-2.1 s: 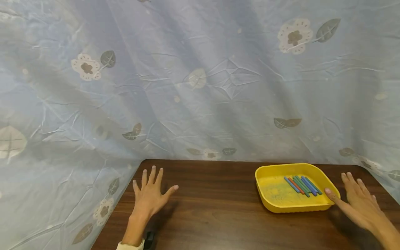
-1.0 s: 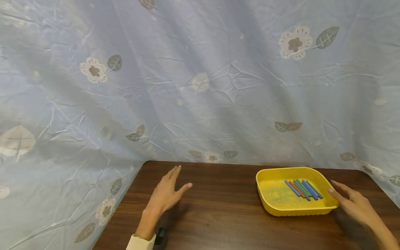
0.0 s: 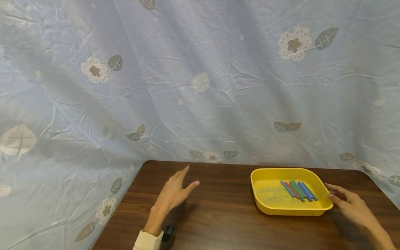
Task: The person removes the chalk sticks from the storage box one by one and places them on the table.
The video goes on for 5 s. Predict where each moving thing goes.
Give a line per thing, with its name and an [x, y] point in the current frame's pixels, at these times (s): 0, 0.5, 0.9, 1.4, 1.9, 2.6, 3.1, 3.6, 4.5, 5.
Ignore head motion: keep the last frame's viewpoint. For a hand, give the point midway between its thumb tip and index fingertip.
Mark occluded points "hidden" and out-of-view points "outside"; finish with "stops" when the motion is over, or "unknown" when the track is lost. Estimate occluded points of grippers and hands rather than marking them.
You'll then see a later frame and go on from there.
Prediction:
yellow plastic tray: [292, 192] [285, 192] [279, 192] [274, 194] [269, 195] [260, 195] [255, 196] stops
blue chalk stick: [288, 189] [282, 189] [277, 190] [272, 191] [267, 192] [260, 193] [256, 193] stops
red chalk stick: [292, 190] [286, 191] [281, 192] [277, 192] [272, 193] [264, 194] [261, 194] stops
green chalk stick: [297, 192] [291, 192] [286, 192] [281, 194] [276, 195] [268, 196] [265, 196] stops
left hand: [193, 173] [198, 171] [203, 170] [213, 169] [222, 169] [234, 172] [243, 177] [248, 182] [253, 187] [254, 194]
right hand: [325, 187] [318, 188] [312, 189] [306, 190] [301, 192] [292, 193] [288, 194] stops

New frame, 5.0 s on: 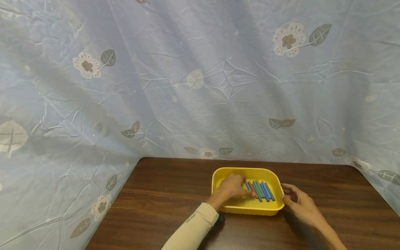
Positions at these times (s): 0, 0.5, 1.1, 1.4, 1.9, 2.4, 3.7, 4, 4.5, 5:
blue chalk stick: [249, 187] [249, 189] [250, 187] [254, 185] [261, 189] [269, 203] [272, 236] [272, 238] stops
left hand: [248, 190] [248, 191] [250, 188] [254, 185] [262, 189] [269, 201] [273, 235] [272, 238] stops

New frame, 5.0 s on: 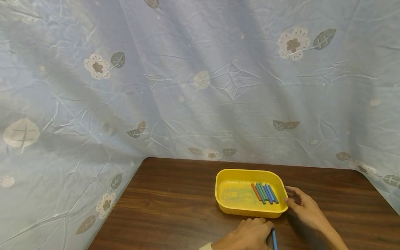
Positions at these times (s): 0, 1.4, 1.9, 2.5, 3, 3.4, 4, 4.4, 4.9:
left hand: [273, 240] [282, 223] [273, 200] [269, 188] [262, 186] [258, 188] [256, 195] stops

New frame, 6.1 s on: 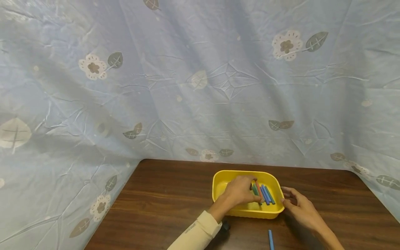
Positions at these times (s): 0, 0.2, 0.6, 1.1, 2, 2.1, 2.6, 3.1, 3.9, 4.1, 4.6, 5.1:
red chalk stick: [259, 190] [261, 191] [265, 196] [267, 205] [268, 226] [268, 229] [268, 238] [267, 239] stops
left hand: [259, 189] [261, 190] [266, 196] [267, 205] [268, 225] [269, 227] [270, 236] [269, 239] [269, 243] [269, 243] [269, 243] [274, 238]

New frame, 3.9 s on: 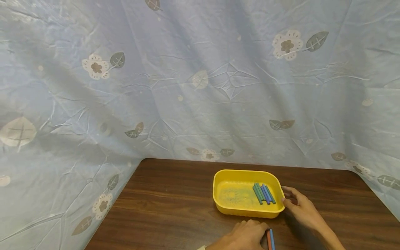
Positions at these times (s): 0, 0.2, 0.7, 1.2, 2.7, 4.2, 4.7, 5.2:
left hand: [269, 242] [269, 241] [269, 241] [274, 237] [262, 188] [257, 195] stops

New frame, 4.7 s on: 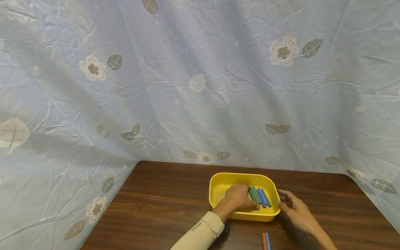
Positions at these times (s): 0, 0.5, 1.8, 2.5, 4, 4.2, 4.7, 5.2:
green chalk stick: [254, 197] [253, 196] [253, 190] [255, 191] [263, 229] [263, 234] [262, 239] [261, 241]
left hand: [254, 200] [253, 201] [254, 190] [256, 189] [265, 229] [267, 232] [263, 244] [263, 240]

